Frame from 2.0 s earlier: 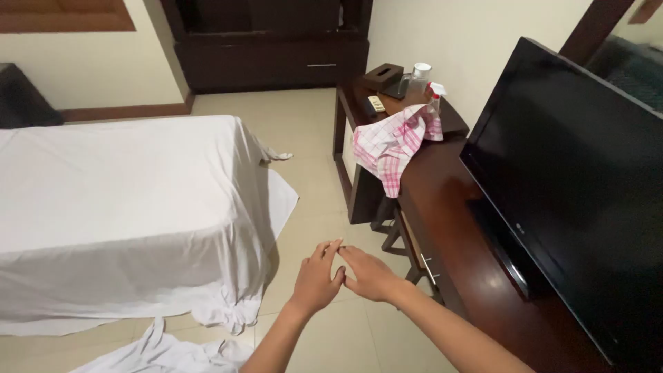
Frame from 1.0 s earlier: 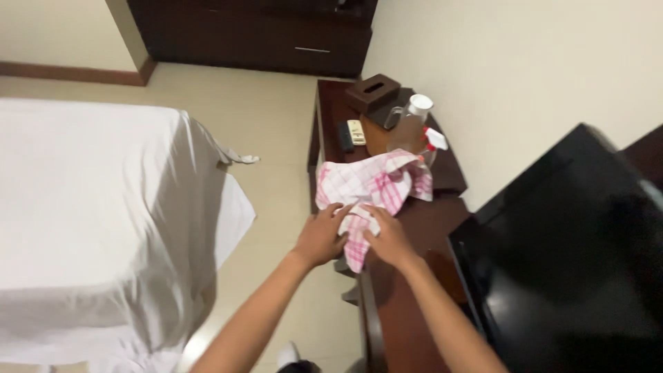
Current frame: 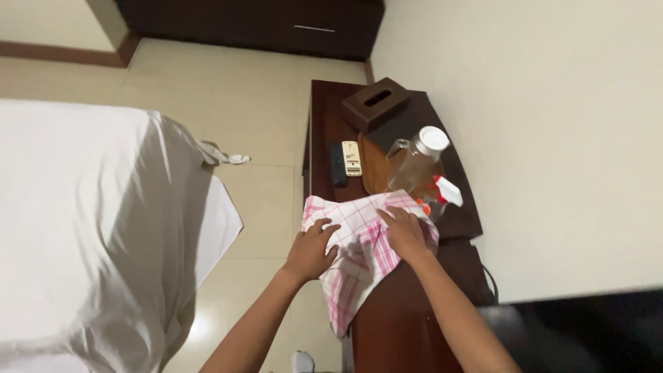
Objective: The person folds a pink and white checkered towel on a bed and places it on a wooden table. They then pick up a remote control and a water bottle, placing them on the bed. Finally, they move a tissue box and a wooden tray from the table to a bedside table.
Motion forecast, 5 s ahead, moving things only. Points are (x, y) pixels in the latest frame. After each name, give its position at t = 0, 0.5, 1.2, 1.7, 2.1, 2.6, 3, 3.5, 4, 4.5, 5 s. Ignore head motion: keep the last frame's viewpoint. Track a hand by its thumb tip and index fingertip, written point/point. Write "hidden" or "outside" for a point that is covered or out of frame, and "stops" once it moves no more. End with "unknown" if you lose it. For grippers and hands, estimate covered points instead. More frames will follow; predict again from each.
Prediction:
pink and white checkered towel: (360, 245) (351, 229) (251, 270) (186, 282) (214, 288) (224, 287) (189, 292) (171, 281) (167, 297) (159, 313) (165, 309)
left hand: (336, 249)/(338, 226) (321, 241)/(318, 220) (162, 279)/(161, 269) (34, 324)/(35, 312) (164, 289)/(151, 270) (154, 299)/(138, 279) (114, 299)/(110, 283) (34, 313)/(33, 303) (24, 298)/(18, 284) (53, 298)/(42, 288) (31, 298)/(23, 286)
right hand: (392, 230)/(379, 210) (364, 209)/(358, 198) (244, 248)/(230, 243) (235, 245)/(240, 243) (165, 275)/(172, 270) (181, 270)/(167, 267) (162, 260)/(158, 256) (154, 271)/(146, 264) (91, 299)/(67, 261) (76, 288)/(61, 268) (83, 294)/(66, 285)

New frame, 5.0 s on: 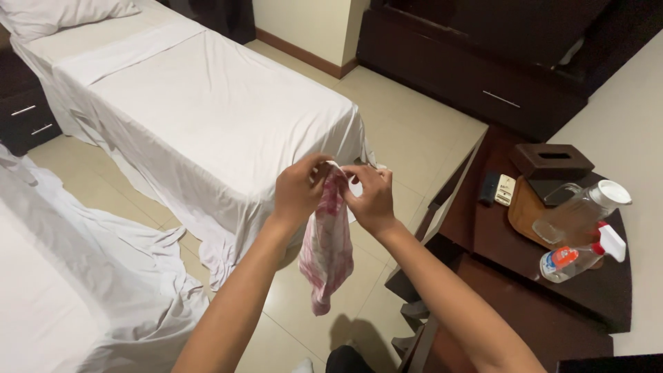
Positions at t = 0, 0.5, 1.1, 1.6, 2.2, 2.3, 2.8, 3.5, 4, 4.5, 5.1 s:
pink and white checkered towel: (327, 238) (328, 214) (321, 212) (323, 208) (329, 224) (329, 229) (321, 260) (333, 248) (335, 256) (337, 247) (331, 249)
left hand: (328, 167)/(329, 159) (314, 180)/(315, 170) (220, 191)/(226, 188) (217, 199)/(223, 191) (255, 185)/(253, 185) (284, 187)/(283, 188) (323, 201)/(321, 200) (326, 198)/(326, 191) (341, 199)/(340, 187) (334, 190)/(338, 177) (333, 208)/(348, 183)
right hand: (341, 184)/(341, 173) (350, 154)/(348, 150) (428, 157)/(428, 150) (425, 159)/(423, 157) (408, 168)/(407, 162) (375, 182)/(372, 174) (333, 215)/(335, 212) (340, 207)/(345, 205) (342, 207)/(340, 197) (346, 211)/(339, 197) (352, 200)/(349, 182)

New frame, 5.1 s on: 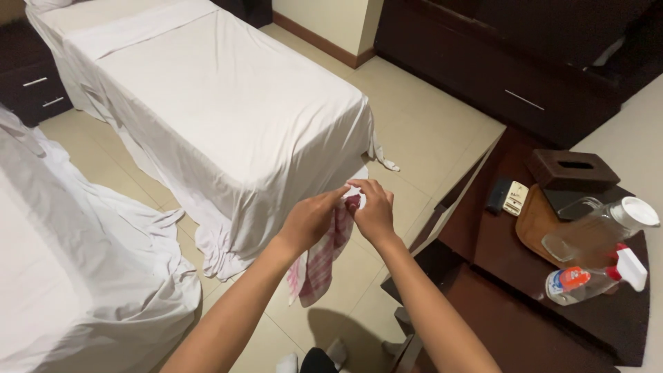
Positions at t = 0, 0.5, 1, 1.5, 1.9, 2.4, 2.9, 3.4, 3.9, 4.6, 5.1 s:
pink and white checkered towel: (324, 251) (326, 220) (311, 227) (291, 239) (283, 242) (298, 231) (322, 233) (331, 229) (339, 247) (338, 242) (320, 250)
left hand: (328, 209)/(346, 185) (288, 190)/(304, 167) (238, 185)/(251, 171) (220, 176)/(230, 167) (215, 176)/(226, 166) (218, 177)/(229, 169) (273, 203)/(275, 195) (298, 199)/(296, 195) (338, 212)/(336, 206) (331, 222)/(335, 210) (315, 219)/(327, 209)
right hand: (350, 202)/(348, 183) (386, 200)/(375, 186) (364, 211)/(371, 198) (330, 244)/(323, 234) (334, 245)/(335, 240) (361, 208)/(356, 208) (372, 202)/(373, 201) (366, 208)/(369, 210) (346, 213)/(348, 212) (359, 210)/(359, 206) (358, 219)/(360, 210)

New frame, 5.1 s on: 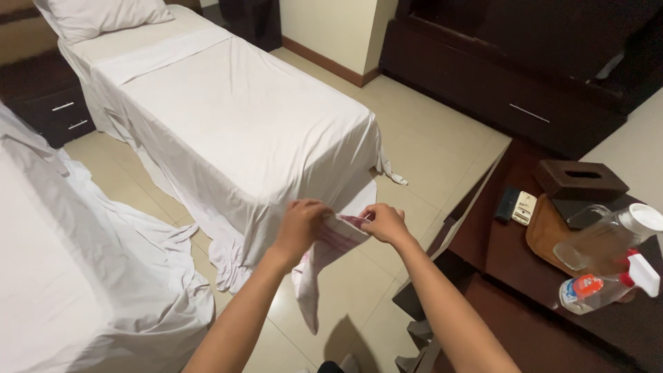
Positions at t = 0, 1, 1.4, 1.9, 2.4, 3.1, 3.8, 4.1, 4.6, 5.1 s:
pink and white checkered towel: (323, 254) (319, 249) (312, 243) (332, 250) (326, 255) (330, 245) (302, 234) (282, 211) (275, 164) (257, 135)
left hand: (318, 222)/(330, 212) (303, 206)/(306, 199) (303, 207)/(305, 199) (308, 212)/(310, 207) (309, 214)/(309, 208) (309, 214)/(310, 213) (285, 207)/(284, 205) (266, 180)/(266, 178) (255, 132)/(256, 131) (230, 103)/(232, 104)
right hand: (361, 224)/(362, 216) (351, 219)/(348, 214) (347, 223)/(349, 209) (355, 221)/(358, 218) (357, 220)/(360, 217) (355, 209)/(355, 207) (327, 201)/(328, 200) (307, 174)/(308, 174) (296, 126)/(296, 125) (269, 97)/(268, 96)

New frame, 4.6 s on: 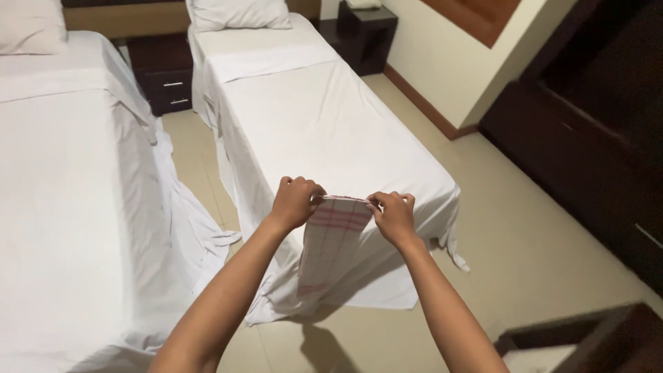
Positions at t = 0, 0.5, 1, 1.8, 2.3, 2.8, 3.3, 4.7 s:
pink and white checkered towel: (330, 243) (322, 199) (328, 251) (328, 251) (328, 251) (318, 228) (325, 250) (315, 237)
left hand: (321, 202)/(323, 199) (305, 156)/(308, 156) (290, 145)/(286, 123) (303, 180)/(295, 170) (292, 145)/(284, 132) (284, 139)/(282, 136) (292, 169)/(288, 162) (286, 160)/(284, 165)
right hand: (368, 206)/(369, 204) (349, 158)/(348, 156) (321, 129)/(323, 116) (313, 186)/(312, 172) (308, 138)/(314, 123) (307, 137)/(310, 133) (319, 166)/(312, 163) (310, 158)/(314, 156)

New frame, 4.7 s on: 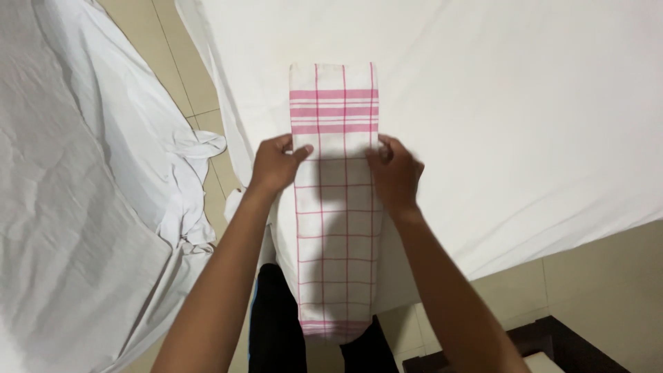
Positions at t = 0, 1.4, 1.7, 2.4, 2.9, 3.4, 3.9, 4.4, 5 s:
pink and white checkered towel: (335, 202) (345, 207) (336, 206) (330, 187) (347, 153) (340, 211) (351, 160) (368, 142) (375, 144)
left hand: (308, 147)/(303, 154) (332, 206)/(322, 199) (340, 211)/(322, 191) (326, 202)/(318, 184) (292, 231)/(289, 211) (280, 247)/(279, 239) (328, 228)/(310, 192) (346, 231)/(299, 195) (261, 214)/(261, 205)
right hand: (368, 151)/(379, 140) (361, 219)/(374, 193) (352, 222)/(366, 202) (353, 164)/(338, 158) (418, 180)/(406, 179) (450, 250)/(441, 241) (394, 227)/(393, 199) (363, 223)/(365, 192) (365, 222)/(371, 191)

